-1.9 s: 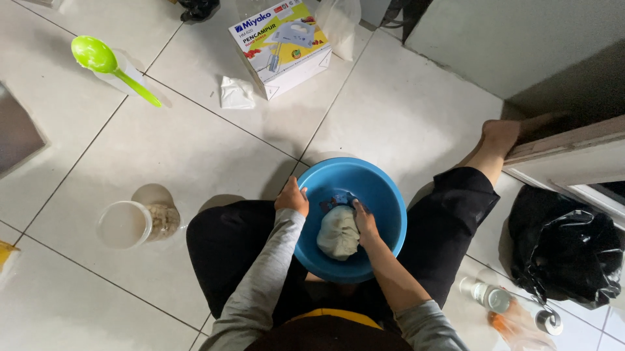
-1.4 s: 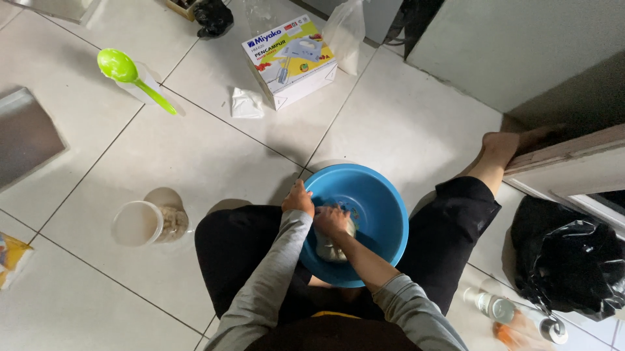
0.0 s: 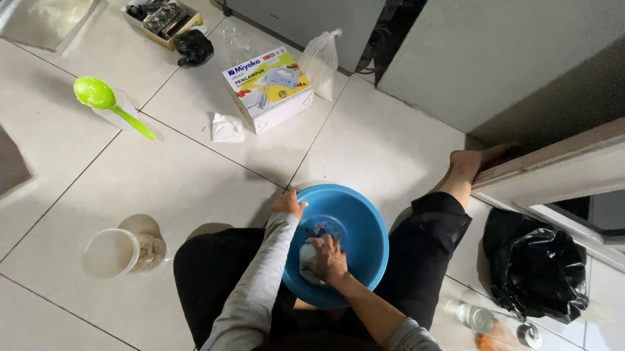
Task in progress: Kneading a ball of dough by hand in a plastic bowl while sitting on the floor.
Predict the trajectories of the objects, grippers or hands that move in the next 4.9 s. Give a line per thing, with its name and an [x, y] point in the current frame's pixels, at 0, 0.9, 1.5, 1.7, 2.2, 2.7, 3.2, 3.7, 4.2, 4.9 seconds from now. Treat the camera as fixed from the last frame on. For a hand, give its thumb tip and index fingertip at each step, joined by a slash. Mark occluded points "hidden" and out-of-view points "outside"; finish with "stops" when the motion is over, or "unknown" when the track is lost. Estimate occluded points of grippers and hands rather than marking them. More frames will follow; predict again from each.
ball of white dough: [317, 260] [321, 247] [320, 267] [320, 272] [332, 244] [322, 237] [315, 240] [319, 232] [319, 241] [325, 257]
left hand: [305, 203]/[293, 195] [297, 206]/[292, 195] [290, 209]/[284, 191] [289, 209]/[283, 191] [284, 209]/[284, 195] [287, 213]/[282, 202] stops
right hand: [304, 267]/[309, 241] [303, 223]/[313, 218] [316, 269]/[320, 254] [321, 276]/[326, 262] [342, 245]/[353, 239] [323, 251]/[329, 241] [295, 245]/[305, 222] [311, 223]/[309, 213] [295, 244]/[304, 224] [320, 270]/[317, 260]

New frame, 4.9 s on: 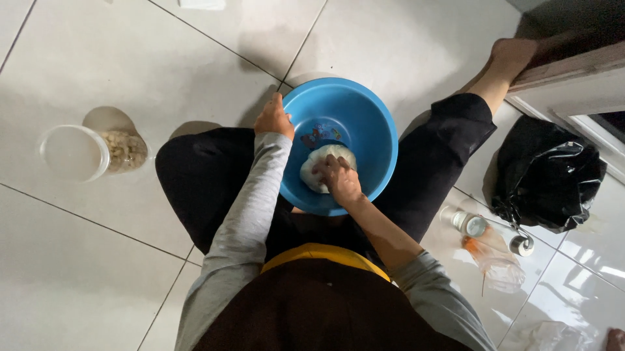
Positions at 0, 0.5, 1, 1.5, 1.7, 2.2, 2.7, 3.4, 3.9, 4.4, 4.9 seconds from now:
ball of white dough: [327, 168] [324, 155] [335, 159] [334, 159] [331, 154] [319, 150] [327, 177] [327, 176] [322, 159] [320, 158] [330, 183]
left hand: [287, 114]/[278, 99] [285, 112]/[276, 100] [284, 139]/[272, 133] [298, 107]/[284, 90] [293, 112]/[282, 91] stops
right hand: [321, 181]/[319, 171] [310, 147]/[306, 136] [358, 136]/[365, 132] [354, 153]/[366, 151] [363, 140]/[363, 148] [311, 121]/[310, 120] [292, 175]/[310, 179] [315, 190]/[314, 167] [312, 142]/[313, 136] [291, 138]/[304, 129] [320, 180]/[328, 169]

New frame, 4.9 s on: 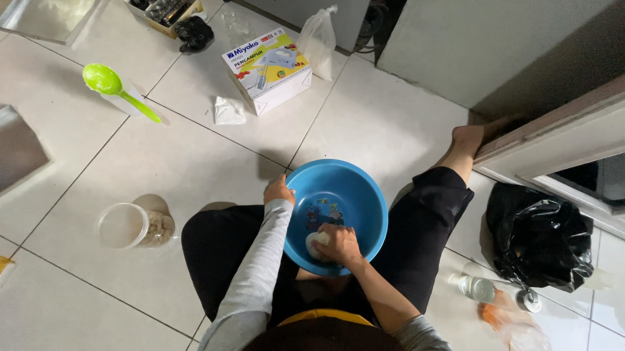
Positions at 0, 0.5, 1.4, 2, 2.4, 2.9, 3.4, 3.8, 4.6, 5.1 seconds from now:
ball of white dough: [322, 246] [345, 209] [327, 217] [325, 223] [310, 224] [311, 238] [316, 232] stops
right hand: [314, 243]/[321, 234] [369, 204]/[365, 203] [322, 250]/[314, 244] [351, 202]/[349, 212] [319, 181]/[305, 194] [298, 241]/[303, 229] [303, 223]/[309, 227] [301, 209]/[306, 200] [300, 229]/[298, 209] [299, 238]/[301, 212]

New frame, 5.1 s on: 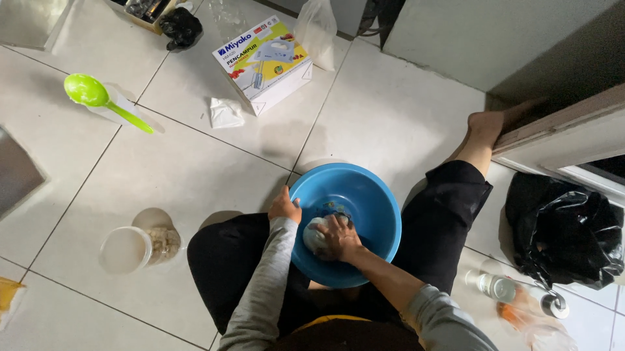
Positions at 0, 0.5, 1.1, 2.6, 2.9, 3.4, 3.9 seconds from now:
ball of white dough: [323, 238] [325, 230] [335, 220] [329, 215] [324, 217] [322, 220] [324, 215]
left hand: [297, 200]/[286, 189] [297, 201]/[284, 191] [289, 202]/[277, 190] [321, 173]/[311, 162] [302, 181]/[290, 172] stops
right hand: [310, 247]/[310, 219] [313, 217]/[325, 200] [355, 198]/[349, 203] [315, 226]/[319, 225] [315, 246]/[305, 232] [332, 250]/[326, 238] [338, 185]/[341, 191]

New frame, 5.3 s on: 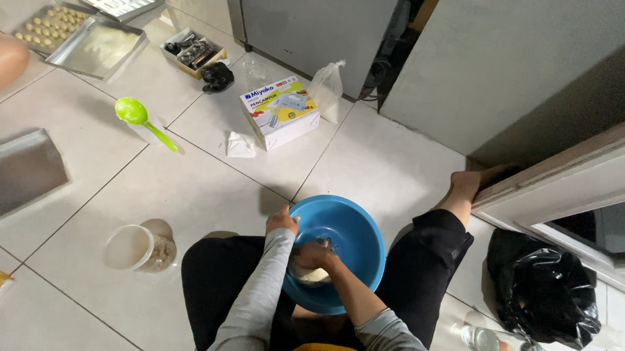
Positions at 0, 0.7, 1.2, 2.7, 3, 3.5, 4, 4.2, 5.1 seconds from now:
ball of white dough: [311, 265] [319, 278] [323, 262] [326, 271] [329, 280] [350, 246] [321, 243] [321, 243] [320, 260]
left hand: [297, 216]/[287, 207] [309, 213]/[303, 200] [317, 210]/[307, 201] [302, 217]/[292, 207] [302, 217]/[291, 207] [298, 215]/[289, 206] stops
right hand: [291, 256]/[296, 259] [307, 291]/[304, 265] [313, 250]/[314, 250] [298, 270]/[309, 262] [312, 285]/[317, 272] [381, 234]/[372, 236] [306, 235]/[302, 232] [307, 233]/[307, 232] [331, 261]/[326, 253]

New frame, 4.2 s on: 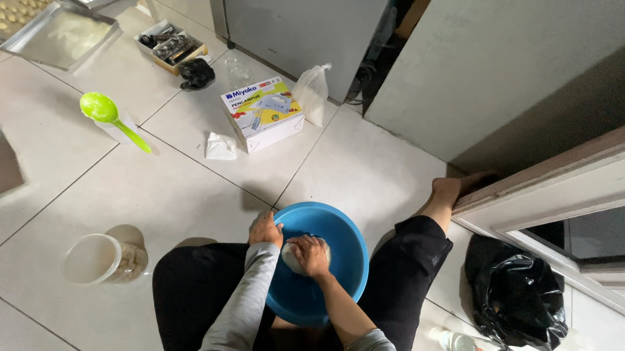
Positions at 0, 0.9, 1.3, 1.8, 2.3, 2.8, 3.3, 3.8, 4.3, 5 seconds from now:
ball of white dough: [305, 255] [303, 275] [302, 274] [299, 277] [302, 278] [310, 265] [307, 262] [306, 275] [308, 259] [304, 266]
right hand: [290, 245]/[291, 244] [314, 276]/[309, 268] [310, 264]/[328, 242] [300, 280]/[316, 254] [311, 275]/[314, 258] [307, 255]/[310, 255] [282, 249]/[287, 238] [306, 302]/[295, 293] [295, 252]/[302, 237] [291, 275]/[290, 249]

